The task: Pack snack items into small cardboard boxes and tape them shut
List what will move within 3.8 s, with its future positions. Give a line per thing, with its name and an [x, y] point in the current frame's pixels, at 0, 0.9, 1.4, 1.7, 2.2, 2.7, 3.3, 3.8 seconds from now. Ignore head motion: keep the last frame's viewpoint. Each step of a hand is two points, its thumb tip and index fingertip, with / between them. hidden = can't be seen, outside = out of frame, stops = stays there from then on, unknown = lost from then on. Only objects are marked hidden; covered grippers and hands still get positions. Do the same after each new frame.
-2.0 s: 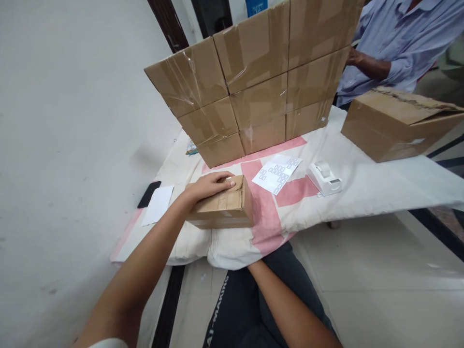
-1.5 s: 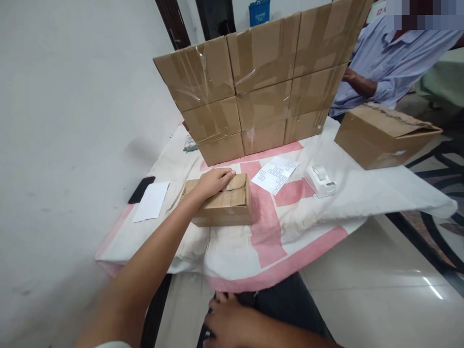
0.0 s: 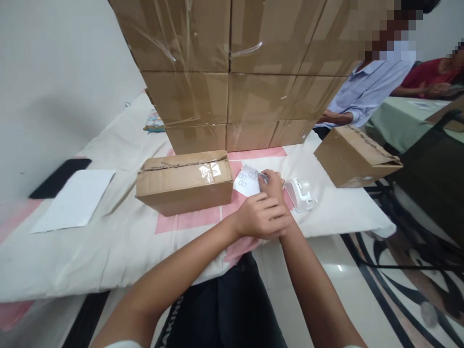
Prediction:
white label sheet: [249, 181] [259, 186] [260, 190] [260, 189] [259, 181] [252, 182] [253, 180] [256, 181]
left hand: [280, 224]/[275, 221] [258, 192]/[255, 175] [256, 191]/[258, 178] [257, 191]/[257, 182] [257, 193]/[254, 189] [246, 185]/[246, 179] [172, 149]/[167, 143] [198, 155]/[194, 161]
right hand: [260, 177]/[258, 177] [263, 179]/[264, 181] [261, 186]/[263, 184] [260, 183]/[264, 184] [266, 176]/[269, 172] [249, 182]/[249, 178] [246, 183]/[246, 187] [227, 197]/[229, 199]

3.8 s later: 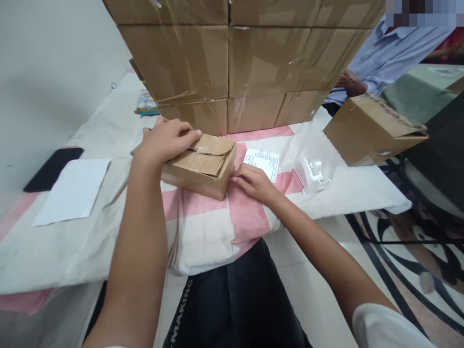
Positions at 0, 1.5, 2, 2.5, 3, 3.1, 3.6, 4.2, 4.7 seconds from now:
small taped cardboard box: [194, 162] outside [404, 176] [397, 162] [370, 132] [366, 128] [354, 121] stops
small cardboard box with torn flaps: [371, 130] [371, 130] [371, 130] [350, 109] [348, 90] [347, 87] hidden hidden hidden
left hand: [199, 133]/[195, 142] [179, 163]/[176, 159] [182, 165]/[182, 162] [184, 167]/[184, 164] [185, 167]/[185, 165] [185, 167]/[185, 165] [185, 167]/[186, 165] [193, 160]/[189, 160] [144, 128]/[159, 137]
right hand: [234, 179]/[236, 182] outside [395, 206]/outside [385, 192]/outside [370, 164]/[433, 162] [359, 163]/[419, 157] [349, 165]/[355, 160] [359, 143]/[355, 153] [120, 112]/[115, 95]

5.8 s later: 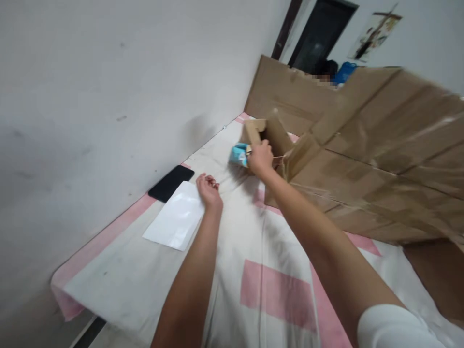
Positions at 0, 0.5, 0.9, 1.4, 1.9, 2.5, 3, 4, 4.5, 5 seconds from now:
small cardboard box with loose flaps: [268, 145] [344, 257] [371, 286] [360, 278] [363, 284] [348, 275] outside outside outside outside
blue snack bag: [240, 155] outside outside [317, 336] hidden outside [335, 311] hidden hidden hidden
left hand: [209, 173]/[217, 172] [250, 188]/[247, 184] [253, 202]/[249, 198] [277, 221]/[271, 210] [335, 294]/[357, 270] [351, 298]/[352, 282] outside outside outside/[342, 320] outside/[368, 342]
right hand: [252, 153]/[251, 152] outside outside outside/[333, 338] unknown

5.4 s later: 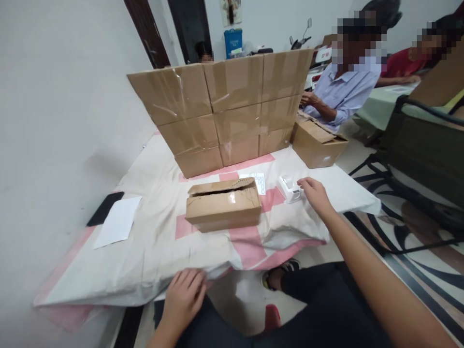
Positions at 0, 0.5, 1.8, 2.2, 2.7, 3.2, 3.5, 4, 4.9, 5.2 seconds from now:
strip of clear tape: hidden hidden hidden [300, 186] [303, 196] [305, 196] [307, 199] stops
left hand: [199, 279]/[205, 274] [228, 279]/[230, 272] [303, 193]/[291, 169] [304, 194]/[291, 170] [305, 197]/[290, 170] [309, 198]/[298, 172] [307, 197]/[297, 172] [308, 196]/[298, 175] [305, 191]/[297, 173] [305, 193]/[296, 173]
right hand: [301, 182]/[297, 185] [299, 177]/[295, 189] [292, 183]/[295, 191] [301, 185]/[311, 195] [305, 198]/[319, 210] [307, 198]/[318, 212] [311, 199]/[319, 213] [307, 203]/[315, 216] stops

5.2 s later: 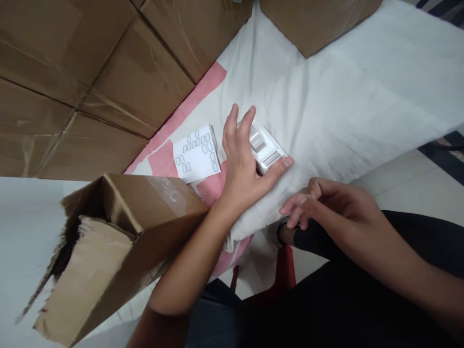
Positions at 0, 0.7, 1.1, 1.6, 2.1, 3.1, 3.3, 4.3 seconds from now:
right hand: [292, 196]/[314, 219] [296, 199]/[316, 221] [296, 200]/[317, 221] [297, 201]/[314, 222] [298, 203]/[314, 222] [298, 203]/[319, 224] [298, 202]/[322, 224] [293, 200]/[310, 220]

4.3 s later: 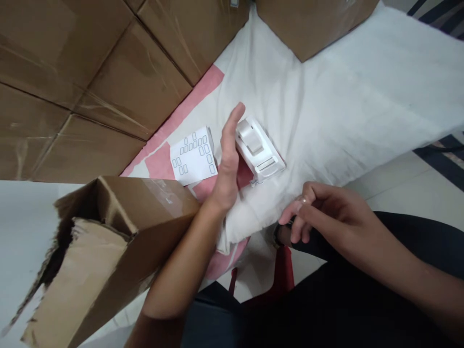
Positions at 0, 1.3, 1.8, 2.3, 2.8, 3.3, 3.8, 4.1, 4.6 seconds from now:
small cardboard box with loose flaps: [103, 255] [103, 255] [103, 255] [103, 255] [103, 255] [103, 255] [101, 253] [103, 239] [112, 221]
strip of clear tape: [292, 191] [295, 189] [293, 211] hidden hidden hidden outside outside [47, 293]
right hand: [289, 202]/[306, 222] [300, 205]/[326, 247] [294, 225]/[378, 298] unknown

